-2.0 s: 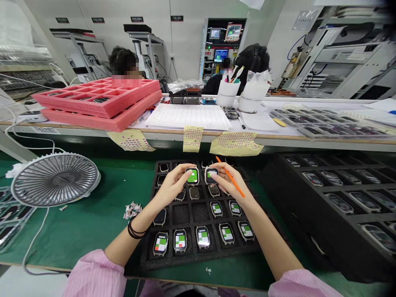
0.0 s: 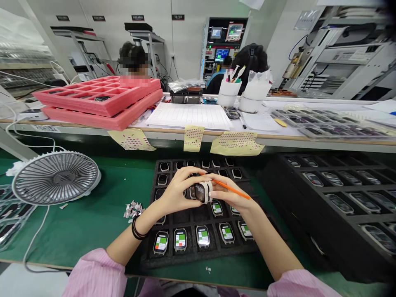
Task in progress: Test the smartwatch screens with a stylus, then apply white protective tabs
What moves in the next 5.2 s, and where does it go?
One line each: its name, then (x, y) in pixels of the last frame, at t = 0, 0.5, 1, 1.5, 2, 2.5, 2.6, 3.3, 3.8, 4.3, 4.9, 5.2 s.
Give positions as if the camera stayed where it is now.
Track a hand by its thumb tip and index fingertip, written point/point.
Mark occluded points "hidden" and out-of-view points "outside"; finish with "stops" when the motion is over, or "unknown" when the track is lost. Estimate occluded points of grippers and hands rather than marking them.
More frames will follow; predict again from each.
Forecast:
orange stylus: (230, 188) (228, 189) (238, 181) (249, 190) (252, 196) (249, 195) (249, 193) (231, 187) (246, 199) (246, 202) stops
silver smartwatch body: (201, 192) (201, 193) (199, 190) (198, 188) (199, 188) (200, 190) (201, 189) (199, 209) hidden hidden hidden hidden
silver smartwatch body: (209, 191) (208, 190) (206, 189) (205, 187) (206, 188) (207, 189) (208, 189) (204, 209) (208, 211) (203, 206) (203, 203) (204, 210)
left hand: (201, 196)/(211, 181) (202, 198)/(211, 184) (202, 198)/(208, 181) (202, 197)/(206, 179) (201, 196)/(207, 179) (202, 198)/(208, 181) (202, 197)/(208, 180) (202, 219)/(202, 203) (197, 223)/(195, 203) (206, 215)/(210, 202) (202, 211)/(207, 198) (205, 214)/(207, 208)
right hand: (209, 195)/(200, 181) (204, 197)/(201, 183) (237, 164)/(217, 166) (244, 172)/(227, 192) (244, 178)/(226, 196) (239, 177)/(223, 197) (241, 176)/(224, 195) (224, 171)/(210, 183) (233, 194)/(232, 200) (236, 198)/(235, 200) (233, 198)/(233, 198) (235, 199)/(231, 201)

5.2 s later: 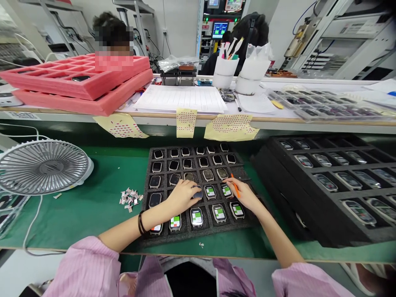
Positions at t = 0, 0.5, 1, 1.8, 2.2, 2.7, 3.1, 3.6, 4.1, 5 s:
orange stylus: (236, 186) (244, 185) (237, 174) (211, 158) (213, 159) (217, 158) stops
silver smartwatch body: (210, 191) (210, 191) (198, 164) (178, 159) (180, 160) (180, 161) (182, 158) stops
silver smartwatch body: (226, 190) (230, 186) (220, 174) (188, 157) (192, 157) (196, 153) (193, 151) (191, 152) (192, 154) (196, 153)
left hand: (198, 197)/(200, 192) (211, 199)/(210, 187) (204, 175)/(198, 160) (181, 156)/(180, 153) (183, 156)/(182, 155) (179, 154)/(182, 153) (185, 159)/(183, 152) (189, 165)/(183, 154) (186, 159)/(184, 155) (188, 165)/(185, 155)
right hand: (227, 182)/(223, 184) (232, 178)/(227, 180) (222, 179)/(219, 168) (197, 159)/(194, 153) (196, 160)/(196, 156) (200, 168)/(200, 152) (198, 162)/(200, 149) (198, 161)/(199, 150) (199, 159)/(200, 151) (199, 164)/(201, 151)

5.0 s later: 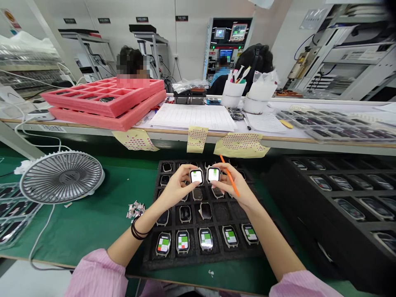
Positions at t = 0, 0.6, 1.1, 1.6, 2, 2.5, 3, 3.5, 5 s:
silver smartwatch body: (213, 174) (218, 179) (215, 175) (217, 177) (216, 174) (216, 176) (217, 177) (211, 177) (223, 178)
left hand: (200, 182)/(197, 172) (198, 174)/(196, 178) (202, 184)/(199, 171) (197, 173)/(197, 174) (201, 179)/(198, 170) (196, 172)/(197, 172) (197, 173)/(196, 172) (200, 180)/(195, 172) (202, 183)/(196, 172)
right hand: (211, 182)/(214, 168) (213, 175)/(218, 174) (213, 179)/(215, 169) (218, 171)/(217, 171) (217, 174)/(216, 169) (217, 173)/(216, 170) (218, 170)/(217, 171) (213, 180)/(211, 170) (217, 173)/(221, 172)

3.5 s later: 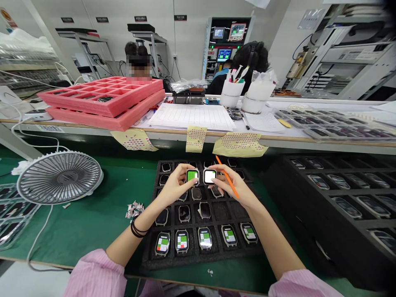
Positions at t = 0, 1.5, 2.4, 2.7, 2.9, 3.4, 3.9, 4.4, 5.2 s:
orange stylus: (227, 177) (235, 174) (230, 174) (229, 175) (224, 182) (228, 186) (230, 185) (258, 184) (258, 196)
silver smartwatch body: (192, 177) (193, 175) (194, 175) (202, 179) (203, 183) (204, 190) (206, 192) (199, 184) (200, 185)
silver smartwatch body: (210, 177) (222, 178) (215, 175) (214, 178) (210, 178) (212, 188) (213, 190) (207, 181) (208, 183)
left hand: (199, 179)/(194, 172) (201, 182)/(195, 172) (200, 186)/(197, 168) (206, 188)/(207, 171) (203, 186)/(210, 172) (204, 195)/(213, 177) (205, 196)/(215, 181) (199, 189)/(207, 173) (200, 189)/(207, 173)
right hand: (212, 179)/(209, 170) (215, 173)/(220, 172) (212, 178)/(214, 170) (215, 172)/(211, 170) (209, 181)/(206, 168) (212, 189)/(203, 177) (209, 196)/(203, 177) (250, 174)/(227, 172) (241, 182)/(221, 191)

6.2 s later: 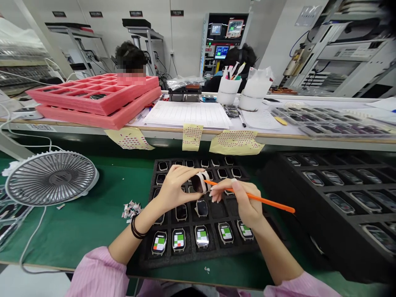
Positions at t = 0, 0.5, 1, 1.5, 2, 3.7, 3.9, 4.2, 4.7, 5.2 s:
orange stylus: (249, 196) (225, 187) (229, 187) (234, 185) (249, 194) (212, 222) (215, 224) (198, 247) (191, 248) (193, 244)
silver smartwatch body: (198, 183) (200, 180) (203, 176) (197, 175) (216, 199) hidden hidden (218, 210) stops
silver smartwatch body: (205, 181) (207, 176) (212, 186) (212, 175) (229, 188) (236, 210) stops
left hand: (198, 189)/(206, 173) (203, 186)/(207, 169) (206, 188)/(214, 182) (203, 185)/(188, 155) (221, 209)/(222, 184) unknown
right hand: (235, 182)/(214, 192) (200, 186)/(218, 184) (205, 184)/(221, 184) (214, 174)/(226, 181) (228, 186)/(241, 192) (200, 223)/(205, 223) (201, 224)/(208, 225) (186, 237)/(187, 244) (180, 242)/(172, 232) (178, 237)/(170, 232)

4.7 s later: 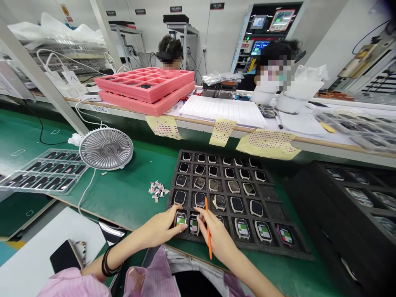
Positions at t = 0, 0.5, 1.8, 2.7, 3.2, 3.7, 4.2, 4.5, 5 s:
orange stylus: (209, 228) (211, 224) (259, 168) (257, 169) (259, 169) (255, 169) (254, 169) (254, 168) (251, 167)
silver smartwatch body: (181, 220) (180, 213) (219, 164) (218, 161) stops
silver smartwatch body: (194, 224) (196, 221) (237, 166) (234, 165) (236, 166) (233, 162) stops
left hand: (183, 225)/(184, 210) (181, 222)/(187, 203) (224, 158)/(226, 156) (223, 157)/(226, 154) (224, 157)/(226, 154) (223, 159)/(225, 152) (225, 164)/(225, 152) (226, 167)/(225, 153) (222, 160)/(222, 151)
right hand: (199, 220)/(192, 211) (199, 214)/(191, 210) (241, 159)/(234, 157) (239, 162)/(233, 155) (243, 161)/(236, 156) (236, 167)/(232, 154) (236, 165)/(232, 154) (236, 163)/(232, 156) (233, 166)/(231, 155)

